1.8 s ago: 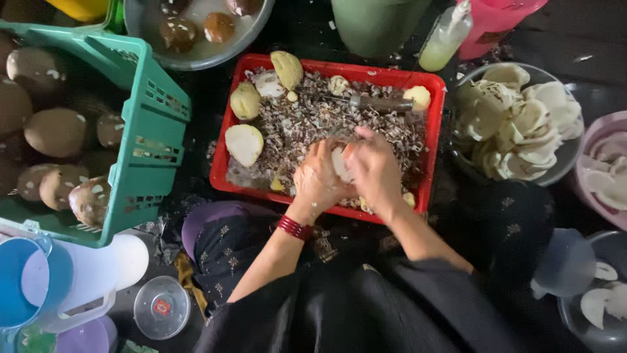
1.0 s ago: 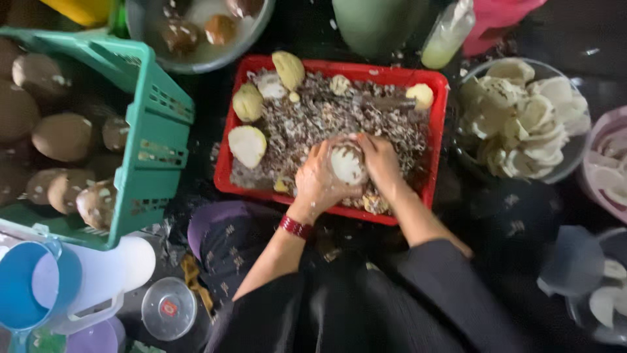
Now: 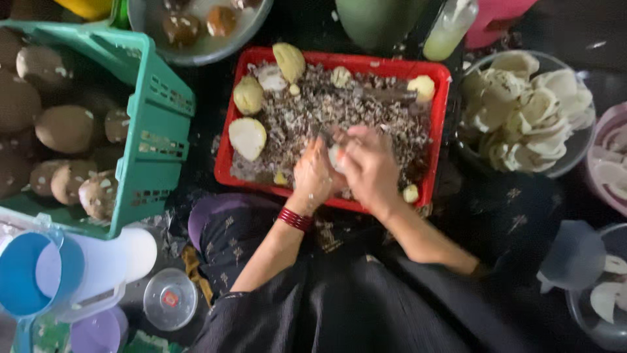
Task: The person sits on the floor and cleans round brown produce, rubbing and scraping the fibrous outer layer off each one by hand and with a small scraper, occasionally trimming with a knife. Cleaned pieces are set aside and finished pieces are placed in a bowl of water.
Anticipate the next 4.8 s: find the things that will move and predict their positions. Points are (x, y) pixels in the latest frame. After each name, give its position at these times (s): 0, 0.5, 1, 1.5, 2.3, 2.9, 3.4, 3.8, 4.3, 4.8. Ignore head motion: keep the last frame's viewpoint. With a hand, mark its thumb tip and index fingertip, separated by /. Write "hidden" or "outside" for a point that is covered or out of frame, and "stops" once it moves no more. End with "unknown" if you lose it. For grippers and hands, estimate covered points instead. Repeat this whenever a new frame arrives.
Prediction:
small black-handled scraper: (322, 137) (322, 143) (322, 149) hidden hidden hidden hidden (351, 114) (350, 112) (344, 118)
left hand: (359, 179)/(331, 125) (352, 180)/(340, 132) (356, 162)/(334, 126) (356, 174)/(337, 134) (357, 177)/(340, 130) (359, 181)/(340, 132) (354, 181)/(334, 130) (346, 181)/(335, 135) (356, 175)/(337, 132) (353, 184)/(335, 135)
right hand: (354, 141)/(352, 135) (346, 137)/(344, 134) (348, 147)/(346, 143) (351, 141)/(349, 144) (351, 149)/(353, 147) (351, 131)/(350, 141) (355, 125)/(350, 133) (349, 130)/(345, 137) (354, 128)/(346, 130) (343, 131)/(338, 135)

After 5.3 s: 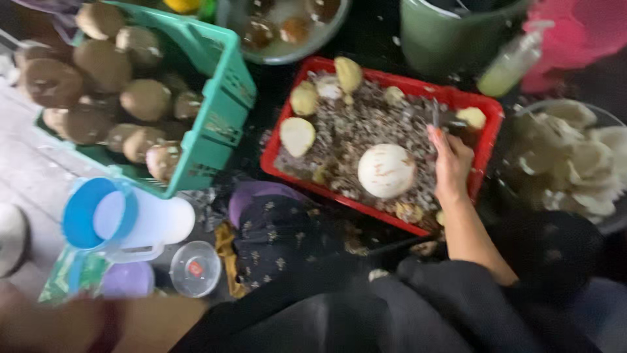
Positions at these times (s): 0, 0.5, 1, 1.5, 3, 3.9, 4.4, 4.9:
small black-handled scraper: (435, 116) (429, 116) hidden hidden hidden hidden (385, 142) (385, 142)
large knife: (423, 115) (423, 115) (423, 115) (423, 115) (431, 111) (421, 139) stops
left hand: (120, 157)/outside (162, 180)/(70, 169) (403, 185)/(394, 147) (401, 191)/(391, 146) (398, 196)/(383, 163) (130, 90)/(106, 78) unknown
right hand: (438, 133)/(432, 132) (429, 126)/(424, 127) (397, 156)/(401, 152) (406, 160)/(401, 160) (441, 124)/(435, 109) (441, 172)/(438, 144) stops

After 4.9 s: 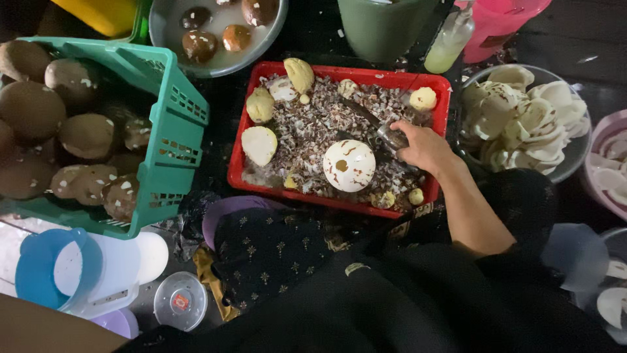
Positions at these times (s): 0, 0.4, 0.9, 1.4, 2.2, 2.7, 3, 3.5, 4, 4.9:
peeled white coconut: (349, 166) (349, 166) (349, 166) (349, 166) (349, 166) (349, 166) (349, 166) (349, 166) (343, 145) (312, 125)
large knife: (378, 126) (376, 122) (386, 131) (373, 121) (372, 117) (372, 117) (375, 121) (381, 128) (368, 119) (325, 131)
folded purple banknotes: hidden (67, 179) (328, 158) (336, 172) (227, 236) hidden hidden hidden hidden hidden
left hand: outside (25, 173)/(47, 128) (296, 123)/(358, 105) (303, 153)/(323, 139) (221, 243)/(213, 213) outside outside (260, 233)/(240, 204) (359, 167)/(333, 115) (308, 139)/(293, 107)
right hand: (401, 154)/(393, 127) (399, 153)/(392, 124) (400, 154)/(393, 125) (397, 155)/(390, 123) (397, 149)/(389, 119) (396, 152)/(390, 118) (398, 152)/(392, 120) (391, 151)/(396, 149) (377, 159)/(368, 139) (341, 168)/(341, 156)

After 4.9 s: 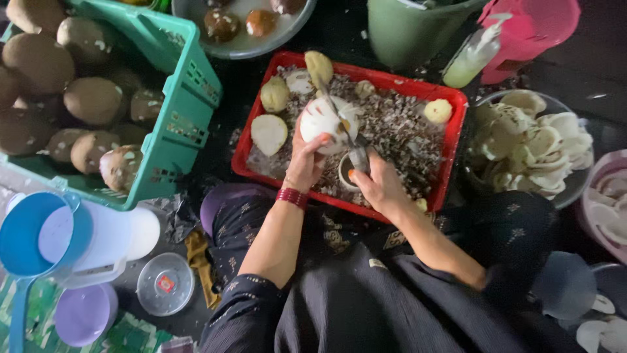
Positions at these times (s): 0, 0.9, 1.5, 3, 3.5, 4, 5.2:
peeled white coconut: (328, 125) (313, 129) (320, 137) (349, 144) (363, 132) (372, 127) hidden
large knife: (345, 132) (338, 146) (342, 148) (438, 126) stops
curved white coconut piece: hidden hidden hidden hidden hidden (352, 122) (269, 111)
small round white coconut piece: hidden hidden hidden (388, 126) (417, 133) (416, 124) hidden
small yellow coconut sprout ball: hidden hidden hidden (349, 143) (365, 128) (372, 149) (372, 149)
left hand: (323, 138)/(311, 104) (280, 110)/(314, 107) (296, 125)/(314, 117) (342, 142)/(346, 123) (350, 148)/(346, 106) (353, 134)/(352, 115) (231, 114)/(265, 103)
right hand: (354, 171)/(355, 160) (361, 187)/(360, 176) (353, 170)/(362, 160) (391, 144)/(378, 116) (370, 147)/(380, 109) (404, 136)/(391, 111) (410, 136)/(415, 118)

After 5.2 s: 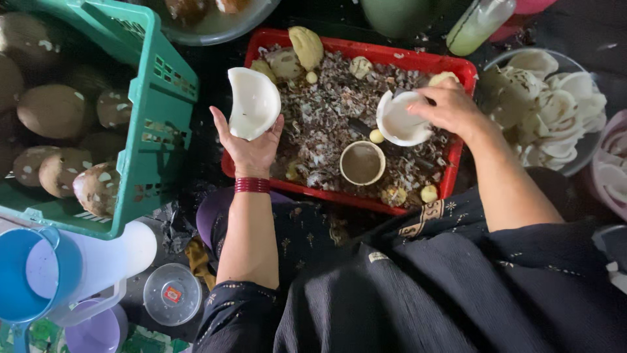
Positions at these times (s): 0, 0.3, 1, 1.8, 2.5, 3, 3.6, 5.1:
small black-handled scraper: (359, 127) (359, 127) (369, 110) (385, 82) (385, 105) (353, 126) (399, 52) (368, 111)
curved white coconut piece: (253, 102) (257, 105) (257, 103) (332, 90) (351, 93) (340, 87) outside outside
large cupped white coconut piece: (404, 119) (403, 127) (380, 75) (380, 75) (380, 75) (380, 75) (380, 75) (368, 73)
left hand: (209, 111)/(246, 92) (213, 117)/(251, 95) (213, 117)/(252, 96) (303, 87)/(331, 73) (329, 90)/(345, 76) (338, 86)/(337, 62) outside (352, 65)/(359, 49)
right hand: (411, 113)/(416, 91) (407, 124)/(410, 102) (417, 114)/(419, 89) (388, 112)/(378, 98) (396, 109)/(392, 91) (372, 140)/(376, 143) (403, 71)/(402, 92) (395, 105)/(398, 102)

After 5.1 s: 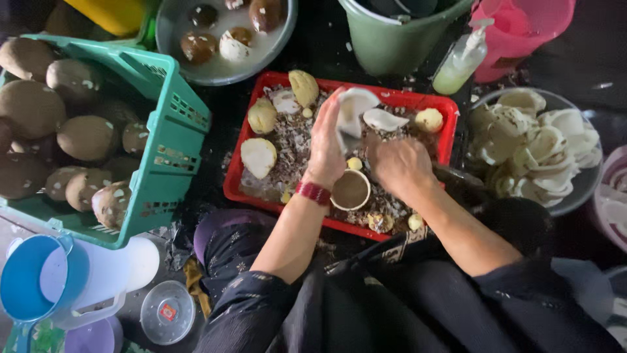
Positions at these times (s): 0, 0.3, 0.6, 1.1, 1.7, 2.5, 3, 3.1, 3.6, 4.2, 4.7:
small black-handled scraper: (355, 143) (347, 140) (363, 123) (390, 96) (426, 87) (363, 123) hidden hidden hidden hidden hidden
large cupped white coconut piece: (354, 110) (352, 107) (351, 115) (242, 43) (241, 49) (241, 49) (241, 49) (241, 49) (241, 49) (252, 52) (250, 49)
small round white coconut piece: (385, 120) (385, 120) (385, 120) (385, 120) (398, 126) (354, 128) (340, 128) (345, 128) (240, 59) (239, 53) hidden
left hand: (335, 103)/(344, 90) (321, 98)/(344, 90) (327, 103)/(337, 93) (248, 20)/(215, 29) (382, 133)/(389, 122) (340, 102)/(352, 100) (316, 102)/(348, 103) (317, 100)/(351, 102) (234, 50)/(230, 49) (238, 42)/(230, 43) (240, 46)/(214, 32)
right hand: (379, 138)/(382, 136) (370, 135)/(379, 133) (377, 143)/(379, 146) (397, 112)/(403, 123) (421, 111)/(420, 113) (388, 136)/(389, 135) (361, 149)/(370, 150) (369, 138)/(371, 137) (303, 83)/(301, 69) (253, 22)/(255, 18) (241, 34)/(262, 28)

